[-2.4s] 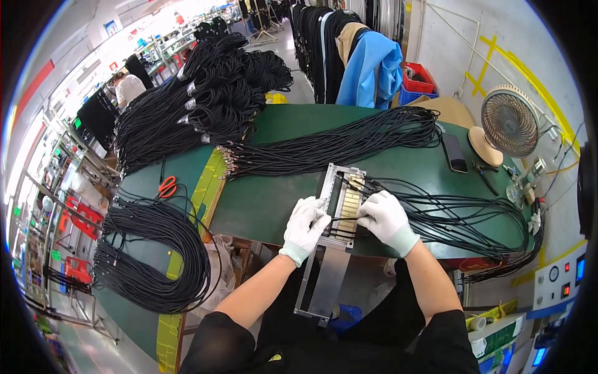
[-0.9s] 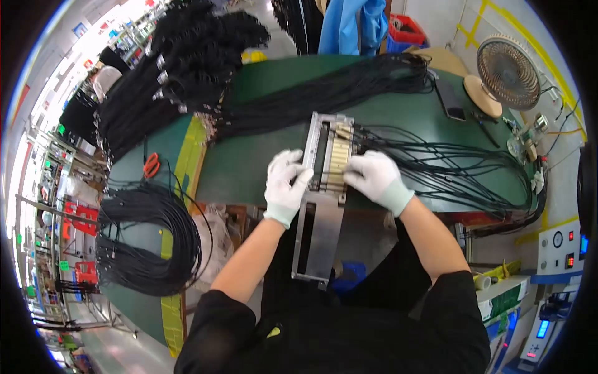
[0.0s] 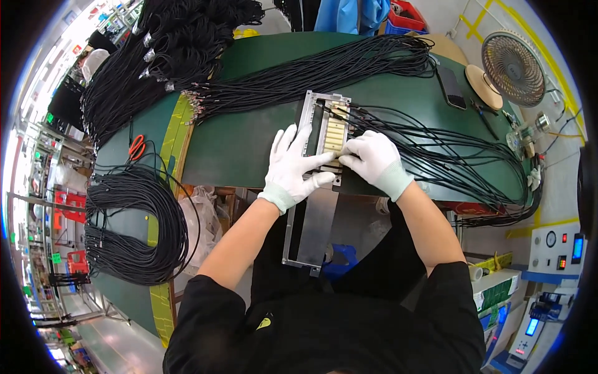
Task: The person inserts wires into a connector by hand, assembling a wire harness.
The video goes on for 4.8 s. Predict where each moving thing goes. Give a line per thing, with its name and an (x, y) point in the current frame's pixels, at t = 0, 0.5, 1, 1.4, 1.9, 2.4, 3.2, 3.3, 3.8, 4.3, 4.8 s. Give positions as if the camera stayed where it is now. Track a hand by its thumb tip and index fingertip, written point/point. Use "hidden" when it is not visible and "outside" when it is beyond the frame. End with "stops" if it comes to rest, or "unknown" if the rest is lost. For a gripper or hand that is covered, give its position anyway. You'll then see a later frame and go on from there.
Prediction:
black cable with metal plug: hidden (356, 125) (328, 146) (321, 156) (323, 153) (329, 150) (354, 156) (354, 156) hidden hidden hidden
black cable with metal plug: hidden hidden hidden hidden hidden hidden (353, 118) (364, 119) (351, 134) (329, 146) (332, 143)
left hand: (331, 177)/(328, 155) (318, 156)/(316, 146) (305, 146)/(300, 144) (317, 158)/(311, 156) (309, 151)/(305, 147) (297, 142)/(300, 138) (331, 166)/(330, 152) (330, 164)/(332, 151) (325, 163)/(324, 151) (309, 149)/(304, 147) (303, 144)/(301, 138)
right hand: (344, 157)/(347, 151) (363, 131)/(365, 129) (347, 150)/(350, 145) (323, 167)/(327, 154) (339, 160)/(339, 151) (344, 153)/(346, 148) (362, 126)/(366, 121) (371, 125)/(374, 121) (356, 137)/(361, 135) (343, 152)/(345, 146) (350, 147)/(351, 142)

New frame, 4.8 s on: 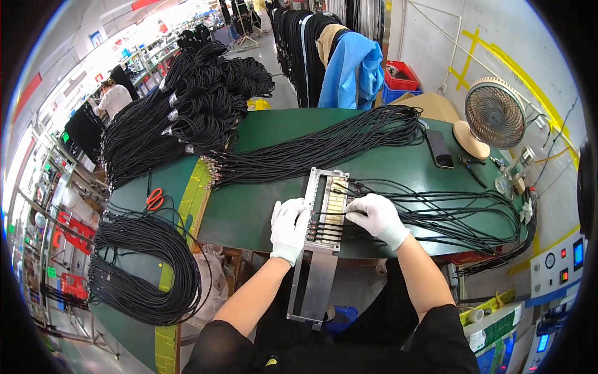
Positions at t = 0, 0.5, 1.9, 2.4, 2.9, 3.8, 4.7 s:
black cable with metal plug: hidden hidden hidden (351, 194) (331, 209) (331, 213) (332, 205)
left hand: (308, 214)/(306, 209) (303, 208)/(306, 204) (320, 217)/(322, 205) (329, 225)/(331, 215) (315, 210)/(312, 207) (315, 211)/(310, 208) (300, 202)/(301, 197)
right hand: (348, 215)/(350, 212) (349, 213)/(351, 209) (349, 212)/(350, 210) (359, 199)/(363, 193) (345, 212)/(351, 207) (343, 217)/(343, 213) (346, 209)/(349, 206)

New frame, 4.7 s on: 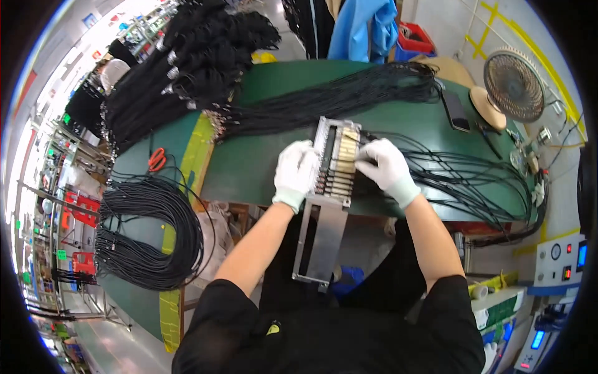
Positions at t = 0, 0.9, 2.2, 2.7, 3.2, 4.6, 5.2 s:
left hand: (311, 156)/(312, 151) (335, 174)/(335, 160) (329, 164)/(325, 162) (329, 164)/(325, 163) (329, 164)/(325, 162) (326, 162)/(321, 159) (323, 161)/(317, 160)

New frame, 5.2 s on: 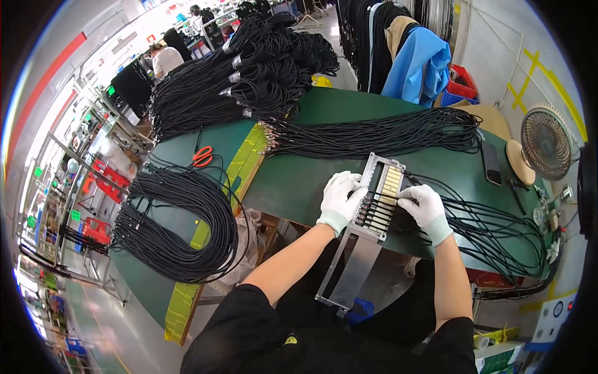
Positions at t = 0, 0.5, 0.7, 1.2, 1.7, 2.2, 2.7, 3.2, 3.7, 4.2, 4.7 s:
left hand: (365, 191)/(359, 189) (365, 191)/(359, 190) (365, 192)/(359, 189) (366, 191)/(359, 190) (365, 192)/(359, 191) (357, 184)/(358, 181) (357, 185)/(360, 180) (379, 209)/(382, 192) stops

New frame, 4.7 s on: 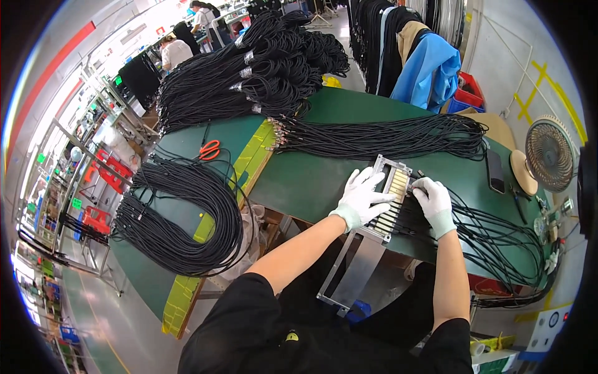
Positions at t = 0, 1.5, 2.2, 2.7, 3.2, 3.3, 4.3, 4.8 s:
black cable with metal plug: (411, 187) (390, 201) (393, 193) (390, 190) (389, 189) (388, 189) hidden hidden
left hand: (386, 208)/(390, 197) (386, 205)/(382, 196) (375, 191)/(369, 189) (369, 185)/(364, 186) (364, 182)/(365, 180) (364, 183)/(364, 182) (388, 204)/(391, 195) (388, 203)/(391, 194)
right hand: (416, 190)/(417, 187) (389, 210)/(394, 204) (402, 200)/(405, 195) (403, 195)/(406, 193) (406, 195)/(407, 195) (405, 195)/(407, 195) (418, 189)/(421, 182) (418, 189)/(421, 183)

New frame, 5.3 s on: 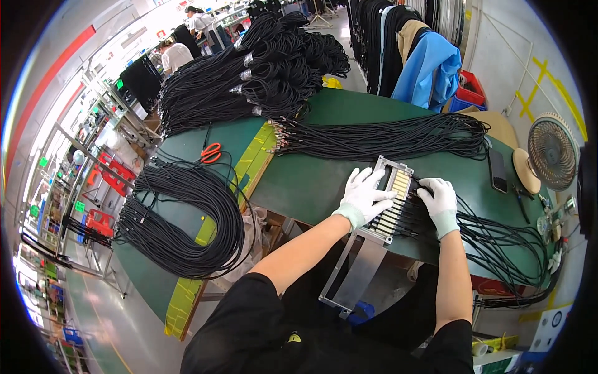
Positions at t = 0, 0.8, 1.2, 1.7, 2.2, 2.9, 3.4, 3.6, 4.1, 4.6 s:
black cable with metal plug: hidden (418, 182) (415, 180) (414, 187) (411, 184) (397, 187) (397, 188) (397, 189) (397, 190) hidden
right hand: (420, 191)/(423, 184) (421, 188)/(424, 185) (417, 189)/(420, 187) (419, 194)/(422, 192) (415, 189)/(416, 184) (410, 195)/(414, 191) (409, 192)/(411, 190) (409, 192)/(410, 191) (409, 195)/(412, 194) (426, 178)/(426, 177)

